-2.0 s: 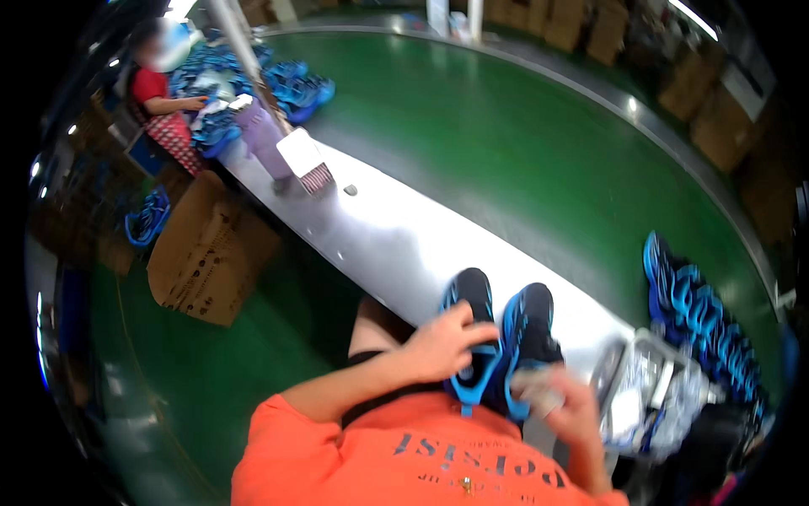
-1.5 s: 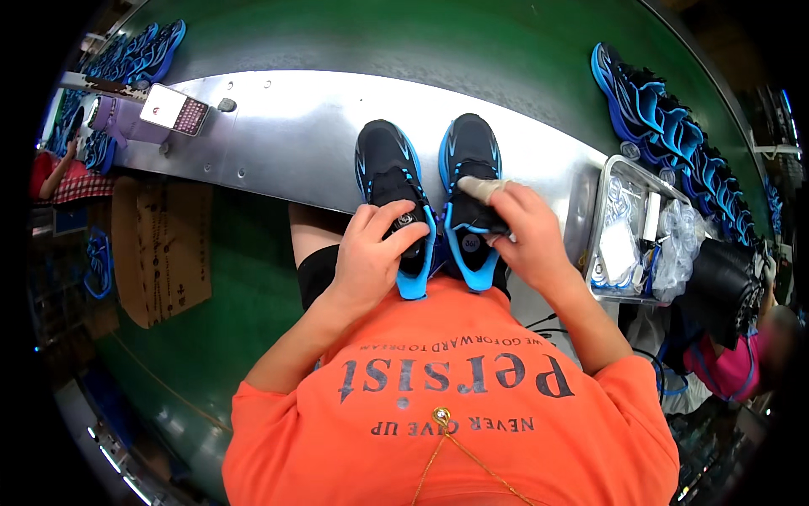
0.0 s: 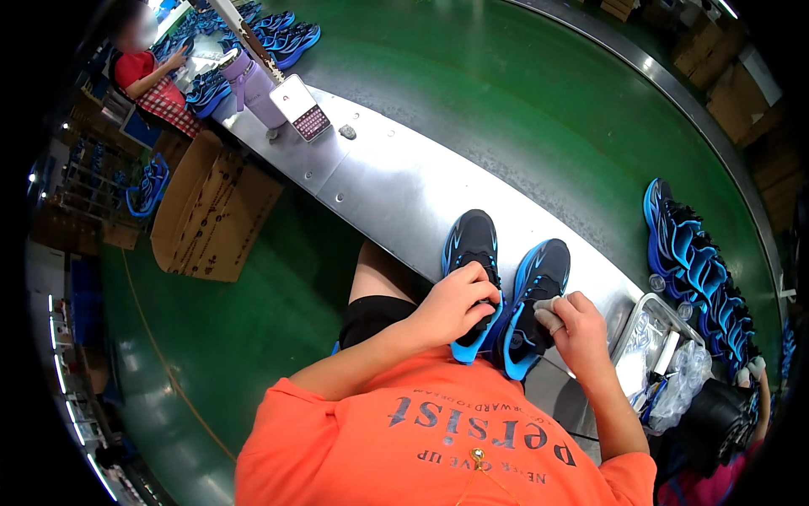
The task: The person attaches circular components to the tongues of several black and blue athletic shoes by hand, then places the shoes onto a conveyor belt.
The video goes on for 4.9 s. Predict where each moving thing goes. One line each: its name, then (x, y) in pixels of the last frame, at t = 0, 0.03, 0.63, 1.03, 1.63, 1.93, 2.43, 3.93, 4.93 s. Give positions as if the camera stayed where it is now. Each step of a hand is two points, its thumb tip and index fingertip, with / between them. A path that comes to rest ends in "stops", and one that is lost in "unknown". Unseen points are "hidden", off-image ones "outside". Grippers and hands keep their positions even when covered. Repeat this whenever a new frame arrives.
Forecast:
black and blue athletic shoe: (471, 281) (473, 280) (485, 284) (491, 286) (517, 295) (517, 295) (517, 295) (495, 301) (491, 297)
black and blue athletic shoe: (533, 306) (535, 303) (544, 307) (547, 309) (555, 312) (552, 316) (547, 318) (541, 322) (539, 317)
left hand: (491, 310)/(494, 296) (490, 311)/(494, 297) (500, 305)/(511, 285) (504, 308)/(521, 283) (525, 360)/(532, 353) (536, 352)/(539, 355) (530, 355)/(536, 358) (491, 318)/(505, 288) (468, 328)/(472, 338)
right hand: (539, 322)/(536, 303) (539, 324)/(535, 305) (551, 339)/(548, 312) (551, 344)/(549, 312) (548, 344)/(546, 310) (541, 345)/(541, 316) (539, 347)/(539, 321) (537, 289)/(530, 276) (496, 323)/(483, 300)

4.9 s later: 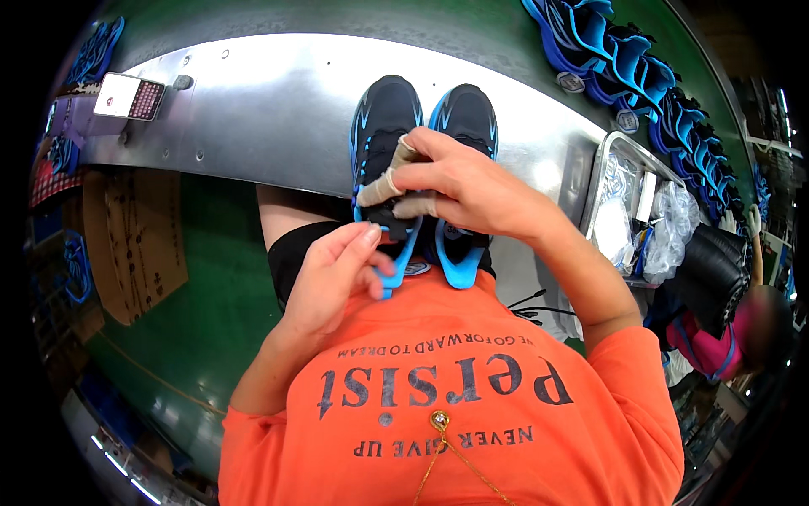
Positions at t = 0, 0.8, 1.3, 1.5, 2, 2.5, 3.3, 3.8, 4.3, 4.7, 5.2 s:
black and blue athletic shoe: (387, 175) (380, 172) (392, 168) (395, 163) outside outside stops
black and blue athletic shoe: (464, 180) (464, 180) (462, 179) (464, 177) outside outside stops
black and blue athletic shoe: (562, 35) (562, 35) (562, 35) (562, 35) (562, 35) (551, 26) (456, 203) (438, 191) (436, 192) (427, 185) (438, 191)
black and blue athletic shoe: (604, 57) (604, 57) (604, 57) (604, 57) (608, 45) (582, 79) (502, 202) (504, 195) (489, 191) (486, 190) (499, 197)
left hand: (373, 226)/(388, 233) (374, 221)/(400, 220) (433, 289)/(440, 245) (456, 287)/(445, 241) outside (516, 69)/(520, 49) (406, 191)/(430, 155) (391, 220)/(425, 201) (393, 211)/(433, 184) (434, 221)/(433, 174) (428, 228)/(431, 167)
right hand: (404, 207)/(371, 185) (387, 201)/(386, 179) (479, 209)/(456, 173) (468, 219)/(457, 182) (578, 76)/(592, 43) (561, 108)/(557, 83) (498, 176)/(499, 145) (507, 207)/(493, 170) (498, 194)/(490, 155) (479, 227)/(465, 191) (478, 229)/(474, 193)

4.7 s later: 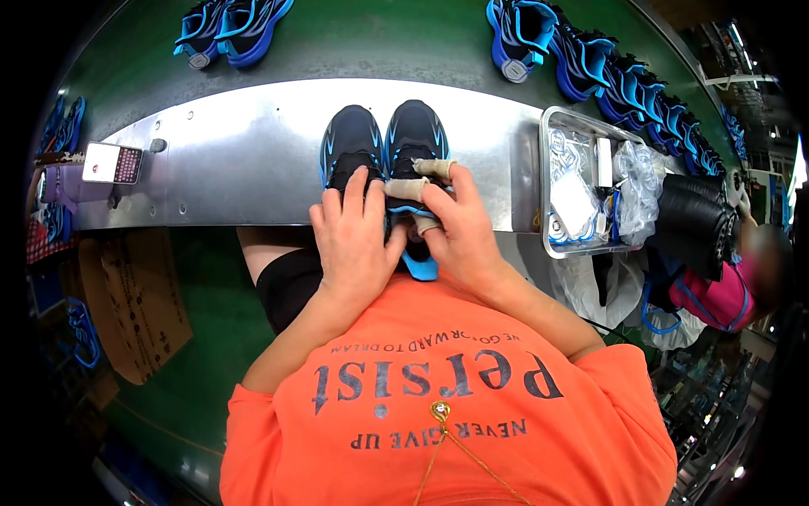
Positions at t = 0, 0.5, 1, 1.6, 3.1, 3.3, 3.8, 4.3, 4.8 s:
black and blue athletic shoe: (353, 187) (355, 187) (350, 198) (358, 191) (383, 193) (383, 192) (381, 193) stops
black and blue athletic shoe: (417, 185) (431, 188) (418, 193) (429, 184) (452, 190) (447, 189) (446, 191) stops
left hand: (390, 228)/(378, 185) (385, 235)/(373, 179) (381, 217)/(375, 190) (394, 213)/(394, 198) (385, 217)/(380, 182) stops
right hand: (429, 224)/(403, 192) (428, 226)/(415, 193) (449, 221)/(421, 198) (448, 211)/(434, 180) (444, 220)/(440, 189) (440, 221)/(435, 189) (440, 221)/(434, 194) (434, 220)/(435, 188) (453, 194)/(443, 164)

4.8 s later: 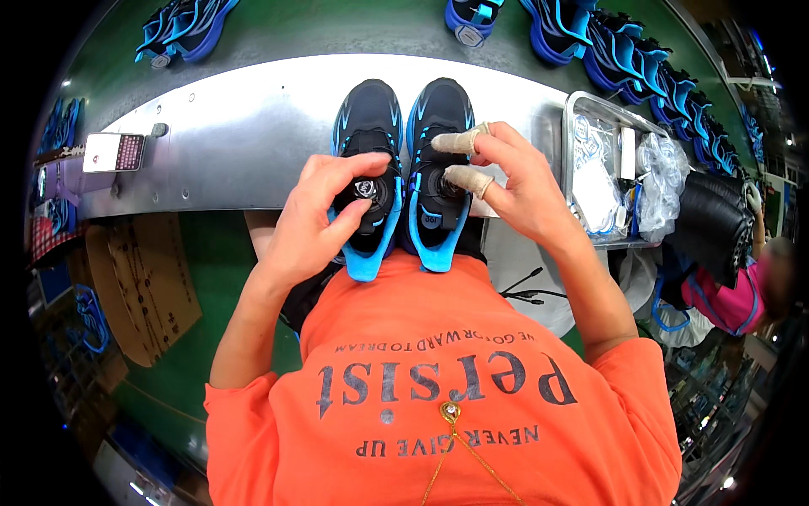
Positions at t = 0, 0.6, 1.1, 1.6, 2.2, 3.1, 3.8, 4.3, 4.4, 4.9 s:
black and blue athletic shoe: (369, 175) (367, 174) (367, 171) (368, 174) (371, 168) (334, 115) (224, 24) stops
black and blue athletic shoe: (440, 172) (436, 170) (434, 168) (435, 169) (448, 168) (429, 143) outside stops
black and blue athletic shoe: (473, 18) (473, 18) (473, 18) (473, 18) (473, 18) (473, 18) outside (370, 169) (373, 162) (373, 174)
black and blue athletic shoe: (556, 29) (556, 29) (556, 29) (556, 29) (556, 29) (556, 29) (484, 30) (443, 161) (445, 156) (462, 178)
left hand: (370, 205)/(377, 162) (361, 207)/(375, 153) (370, 202)/(367, 154) (364, 203)/(378, 158) (436, 266)/(449, 227) (397, 188)/(375, 172) (430, 24)/(423, 10) (367, 220)/(358, 183) (368, 185)/(368, 145) (385, 232)/(400, 189)
right hand: (455, 177)/(446, 144) (441, 149)/(428, 132) (420, 132)/(406, 114) (430, 131)/(415, 116) (443, 206)/(431, 174) (496, 134)/(488, 116) (487, 64)/(497, 60) (478, 201)/(469, 134) (463, 182)/(447, 130) (466, 233)/(449, 191)

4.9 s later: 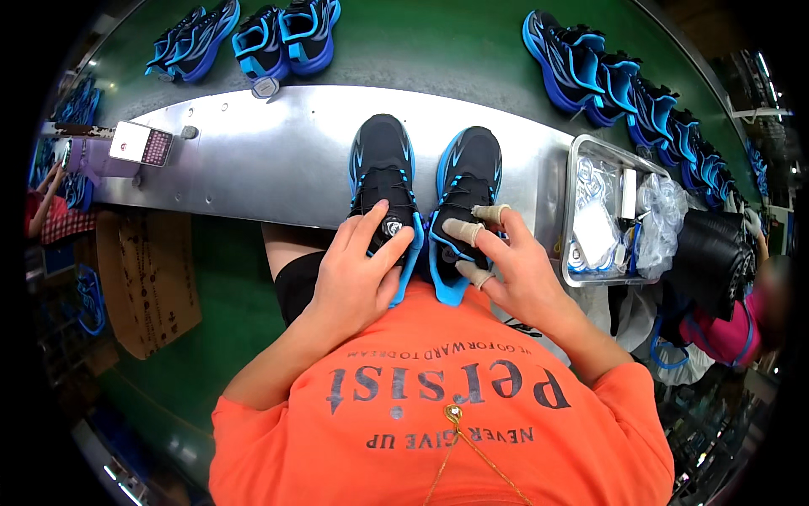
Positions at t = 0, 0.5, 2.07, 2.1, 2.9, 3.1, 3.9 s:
black and blue athletic shoe: (384, 202) (387, 205) (393, 201) (394, 200) (401, 200) stops
left hand: (392, 257)/(409, 219) (405, 223)/(405, 207) (398, 223)/(410, 187) (397, 221)/(407, 186) (405, 222)/(410, 187) (407, 223)/(410, 191) (414, 221)/(419, 187)
right hand: (467, 263)/(452, 223) (475, 236)/(461, 201) (480, 235)/(472, 202) (480, 241)/(468, 208) (467, 234)/(461, 203) (467, 240)/(465, 209) (485, 213)/(475, 185)

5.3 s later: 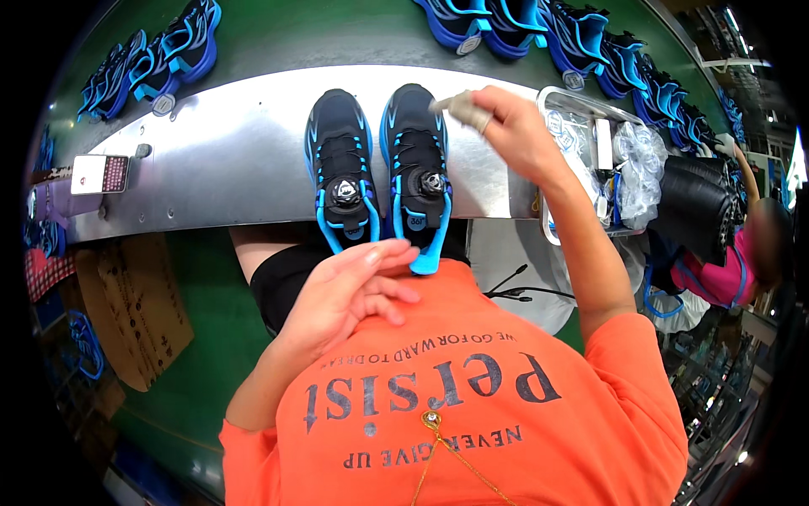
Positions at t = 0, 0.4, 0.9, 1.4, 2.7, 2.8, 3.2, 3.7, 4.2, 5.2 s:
black and blue athletic shoe: (340, 175) (340, 175) (340, 175) (340, 175) (340, 175) (340, 175) (349, 173) (223, 86) (216, 32) (216, 32)
black and blue athletic shoe: (417, 175) (412, 175) (415, 177) (418, 176) (411, 174) (411, 175) (417, 174) (290, 63) outside outside
black and blue athletic shoe: (454, 23) (454, 23) (454, 23) (454, 23) (454, 23) (454, 23) (454, 23) (454, 23) outside (351, 196)
black and blue athletic shoe: (513, 27) (513, 27) (513, 27) (513, 27) (513, 27) (513, 27) (513, 27) (513, 27) outside (434, 195)
left hand: (372, 244)/(402, 244) (406, 212)/(426, 214) (388, 207)/(407, 212) (437, 188)/(400, 177) (409, 234)/(417, 231) (410, 226)/(422, 219) (420, 265)/(408, 228) (256, 75)/(258, 68) (412, 39)/(400, 31) (342, 206)/(362, 176)
right hand: (441, 127)/(427, 113) (419, 200)/(405, 174) (428, 221)/(403, 168) (421, 222)/(431, 129) (430, 206)/(407, 169) (427, 203)/(408, 171) (444, 160)/(431, 134) (466, 93)/(460, 77) (452, 56)/(461, 46) (441, 194)/(415, 152)

